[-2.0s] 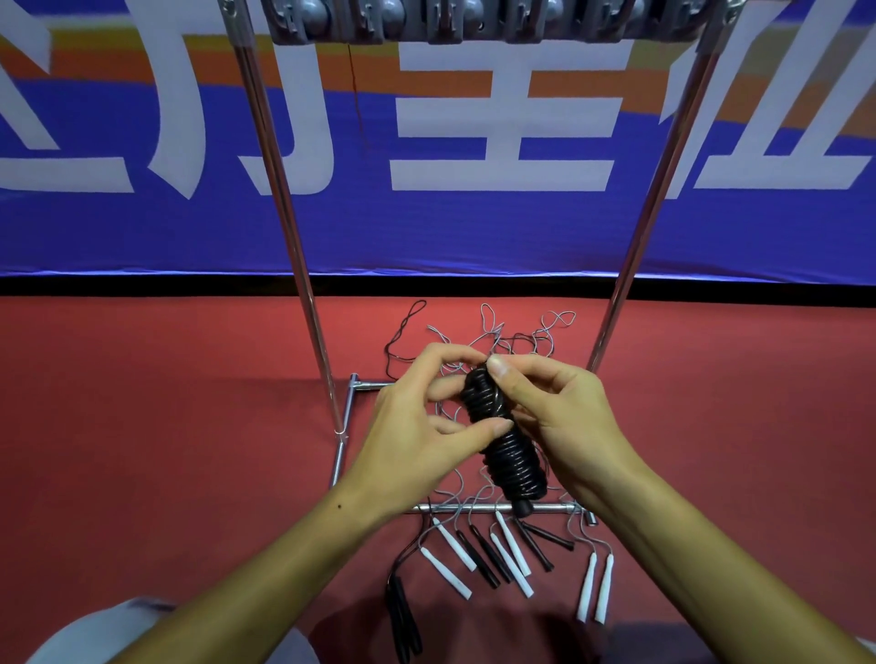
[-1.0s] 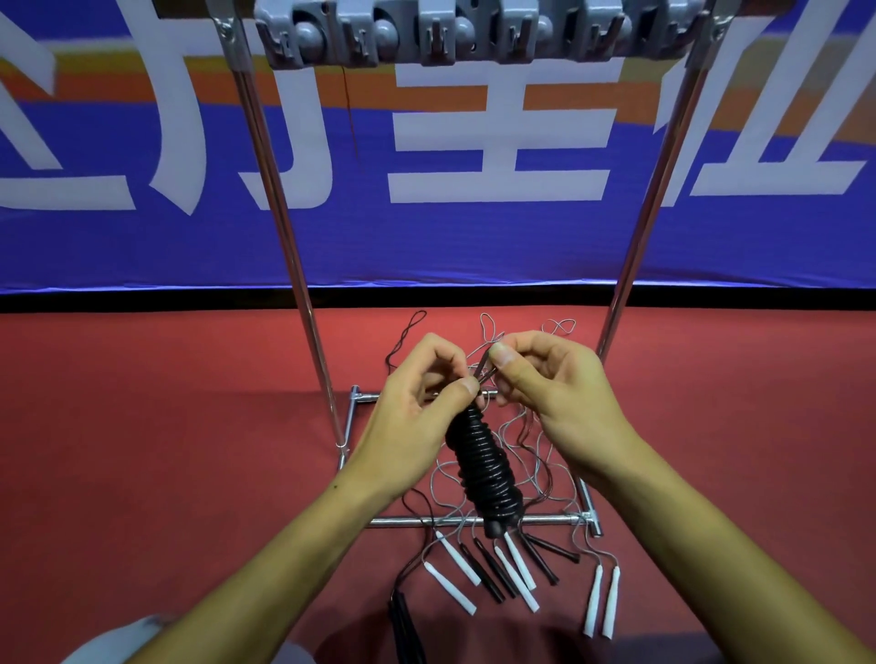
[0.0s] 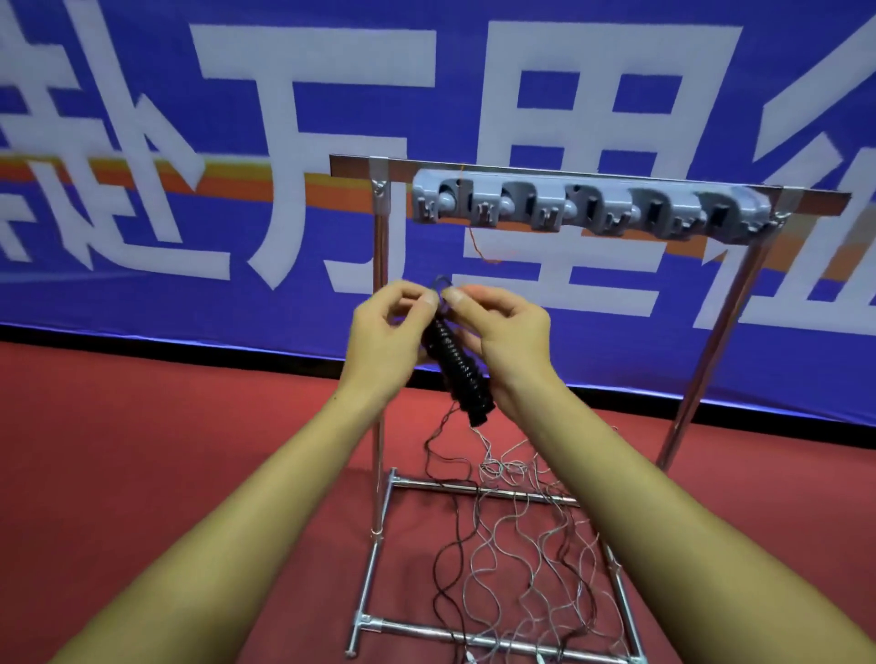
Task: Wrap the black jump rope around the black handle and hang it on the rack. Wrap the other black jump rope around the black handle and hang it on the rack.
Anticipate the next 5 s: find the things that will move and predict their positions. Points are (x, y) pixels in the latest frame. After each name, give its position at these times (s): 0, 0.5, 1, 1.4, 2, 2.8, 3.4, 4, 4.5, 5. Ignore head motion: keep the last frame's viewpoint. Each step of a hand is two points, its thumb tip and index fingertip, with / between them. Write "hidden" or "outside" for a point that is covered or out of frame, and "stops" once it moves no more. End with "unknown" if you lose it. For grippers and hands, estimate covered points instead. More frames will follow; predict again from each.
black jump rope with black handles: (458, 364) (432, 271) (427, 280) (420, 269) stops
black jump rope with black handles: (449, 568) (449, 568) (449, 568) (449, 568) (449, 568) (486, 554) (669, 469) (621, 533) (670, 517) (683, 534)
left hand: (430, 300)/(435, 312) (414, 212)/(418, 221) (408, 248)/(393, 239) (468, 524)/(465, 526) outside (430, 648)/(436, 645) (528, 491)/(497, 496) (516, 492)/(501, 506) (503, 543)/(467, 538) (445, 451)/(439, 484)
right hand: (450, 299)/(455, 298) (429, 209)/(437, 217) (452, 295)/(463, 300) (506, 538)/(507, 538) outside outside/(454, 640) (644, 478)/(645, 450) (577, 506)/(560, 463) (625, 472)/(621, 499) (594, 524)/(601, 495)

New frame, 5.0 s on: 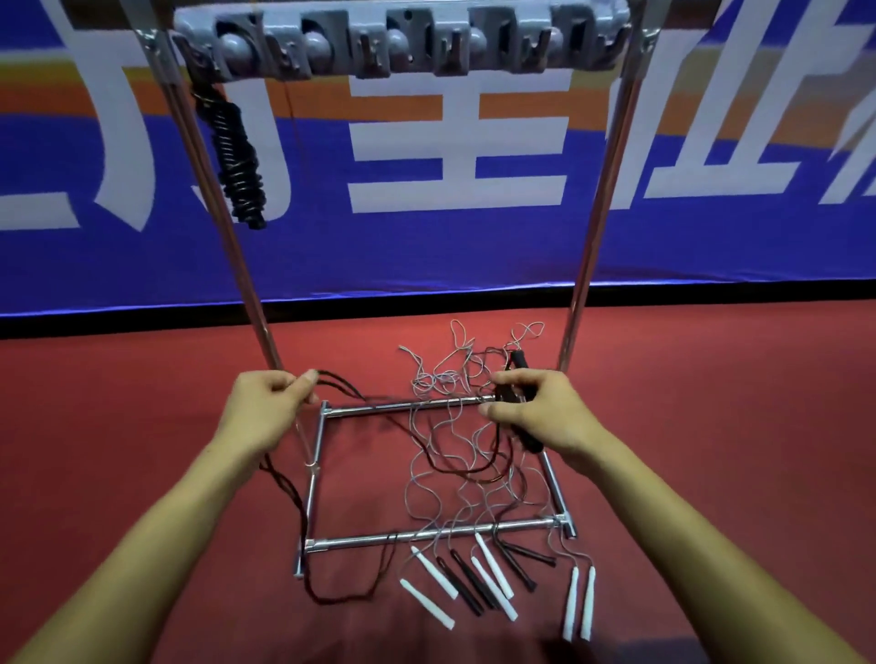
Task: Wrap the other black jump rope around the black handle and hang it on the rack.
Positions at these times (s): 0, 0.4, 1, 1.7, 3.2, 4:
black jump rope with black handles: (520, 400) (451, 406) (515, 394) (572, 377) (427, 454) (418, 361)
left hand: (316, 369)/(313, 405) (400, 419)/(365, 435) (371, 398)/(346, 422) (334, 437)/(307, 471) (390, 414)/(392, 413) (372, 349)/(372, 349)
right hand: (477, 411)/(488, 383) (428, 398)/(443, 429) (459, 415)/(486, 367) (557, 348)/(554, 373) (417, 455)/(405, 453) (368, 441)/(370, 418)

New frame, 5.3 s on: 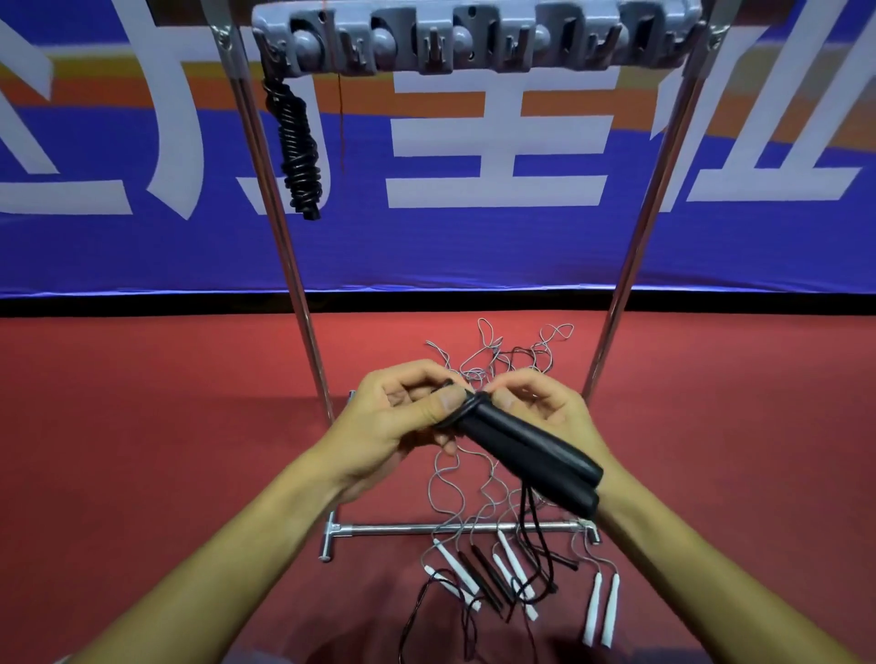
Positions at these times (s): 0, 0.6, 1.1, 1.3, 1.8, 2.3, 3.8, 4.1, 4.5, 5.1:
black jump rope with black handles: (520, 446) (511, 407) (509, 407) (504, 408) (475, 368) (471, 381) (515, 532) (530, 502) (507, 401) (505, 392)
left hand: (464, 400)/(468, 397) (458, 384)/(455, 384) (462, 405)/(470, 368) (455, 409)/(465, 376) (436, 384)/(436, 353) (441, 391)/(442, 362) (461, 484)/(454, 459) (467, 456)/(455, 427) (452, 394)/(430, 382) (459, 400)/(434, 392)
right hand: (497, 399)/(487, 398) (482, 393)/(479, 428) (483, 396)/(484, 438) (478, 395)/(478, 438) (470, 412)/(472, 419) (469, 429)/(492, 445) (490, 475)/(495, 478) (500, 433)/(484, 444) (491, 422)/(477, 403) (471, 403)/(483, 460)

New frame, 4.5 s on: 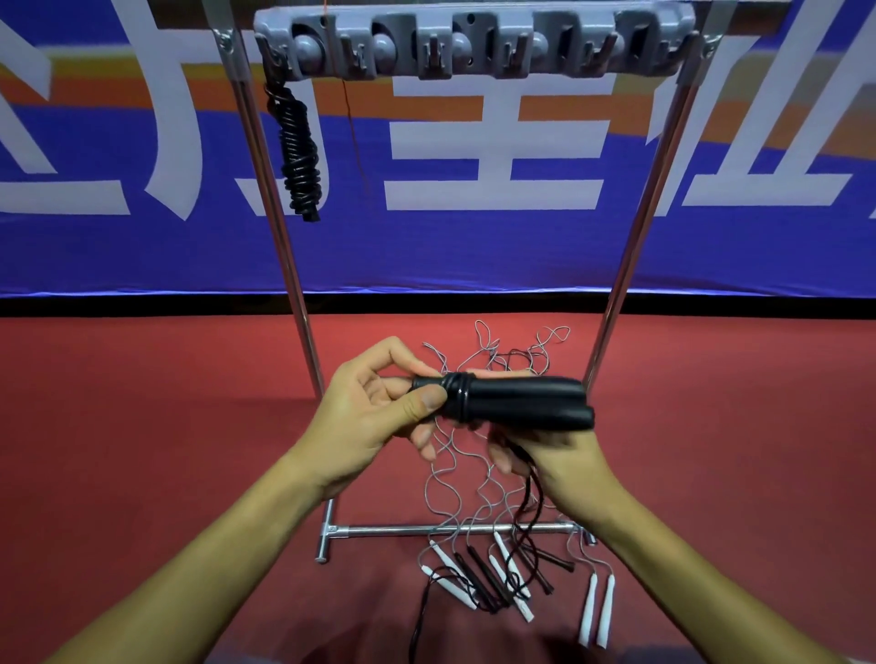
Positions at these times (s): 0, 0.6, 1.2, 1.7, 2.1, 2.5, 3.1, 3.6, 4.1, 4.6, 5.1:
black jump rope with black handles: (504, 401) (502, 392) (491, 393) (471, 371) (479, 369) (472, 385) (470, 397) (471, 440) (518, 494) (505, 422) (492, 391)
left hand: (450, 394)/(428, 382) (457, 400)/(432, 392) (452, 405)/(464, 372) (433, 385)/(442, 360) (433, 384)/(441, 353) (433, 389)/(445, 363) (438, 400)/(450, 376) (443, 435)/(463, 421) (463, 470)/(491, 436) (439, 416)/(463, 381) (446, 412)/(451, 366)
right hand: (488, 422)/(474, 402) (468, 402)/(480, 459) (470, 405)/(474, 461) (477, 415)/(487, 430) (488, 412)/(480, 430) (487, 421)/(496, 421) (480, 447)/(503, 448) (479, 446)/(487, 436) (496, 462)/(507, 452) (487, 419)/(479, 420) (470, 403)/(495, 452)

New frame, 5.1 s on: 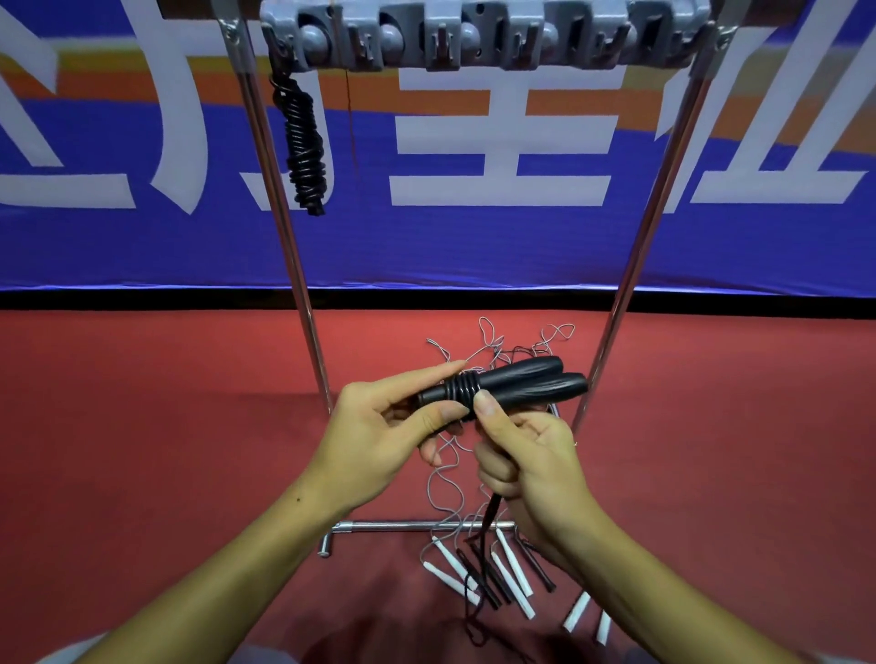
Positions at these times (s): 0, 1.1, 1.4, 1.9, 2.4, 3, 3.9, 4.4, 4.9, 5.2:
black jump rope with black handles: (498, 387) (481, 373) (482, 373) (465, 384) (471, 436) (507, 495) (504, 438) (491, 399) (497, 399) (491, 404)
left hand: (451, 408)/(457, 362) (445, 387)/(456, 355) (439, 386)/(450, 349) (439, 393)/(456, 358) (446, 437)/(471, 414) (456, 475)/(489, 445) (445, 426)/(457, 410) (433, 399)/(439, 383) (454, 408)/(458, 372) (456, 422)/(474, 376)
right hand: (476, 399)/(500, 450) (471, 428)/(452, 434) (483, 420)/(496, 441) (480, 428)/(480, 449) (480, 450)/(484, 437) (497, 475)/(504, 456) (490, 433)/(490, 431) (488, 418)/(478, 424) (477, 401)/(489, 435) (483, 399)/(518, 456)

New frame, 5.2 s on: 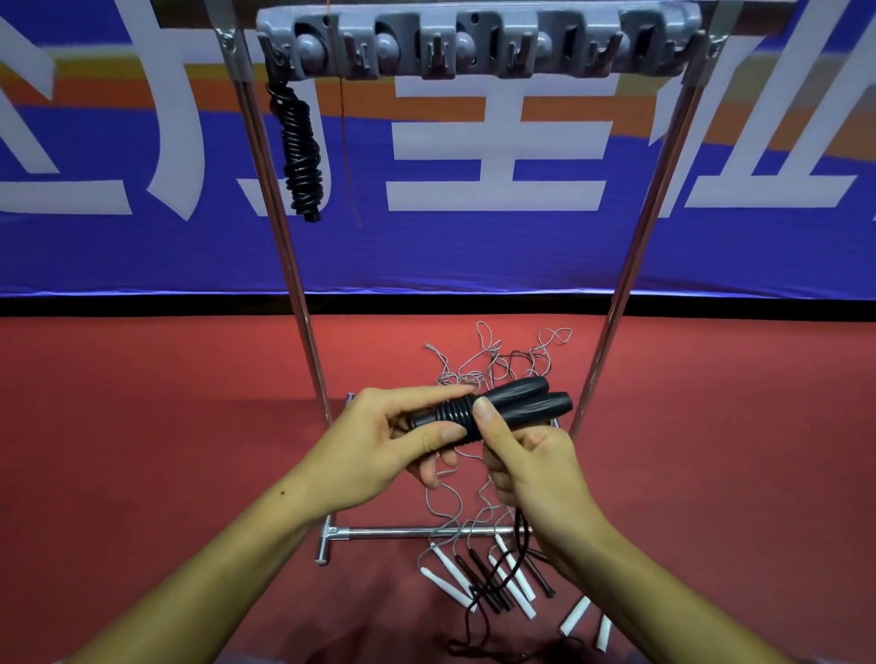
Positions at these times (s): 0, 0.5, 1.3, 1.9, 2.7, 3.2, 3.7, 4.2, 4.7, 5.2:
black jump rope with black handles: (489, 411) (452, 370) (455, 404) (485, 496) (515, 478) (496, 419) (489, 397) (481, 398) (466, 375) (465, 384)
left hand: (454, 429)/(471, 382) (420, 387)/(429, 346) (432, 410)/(450, 375) (449, 485)/(483, 459) (455, 457)/(475, 440) (438, 412)/(452, 402) (447, 403)/(452, 383) (446, 422)/(463, 370) (434, 396)/(444, 346) (434, 400)/(449, 353)
right hand: (481, 405)/(516, 463) (488, 414)/(491, 420) (488, 436)/(508, 429) (489, 491)/(506, 470) (507, 421)/(498, 435) (495, 420)/(473, 402) (483, 404)/(493, 453) (470, 421)/(471, 442) (506, 401)/(508, 395) (503, 416)/(499, 437)

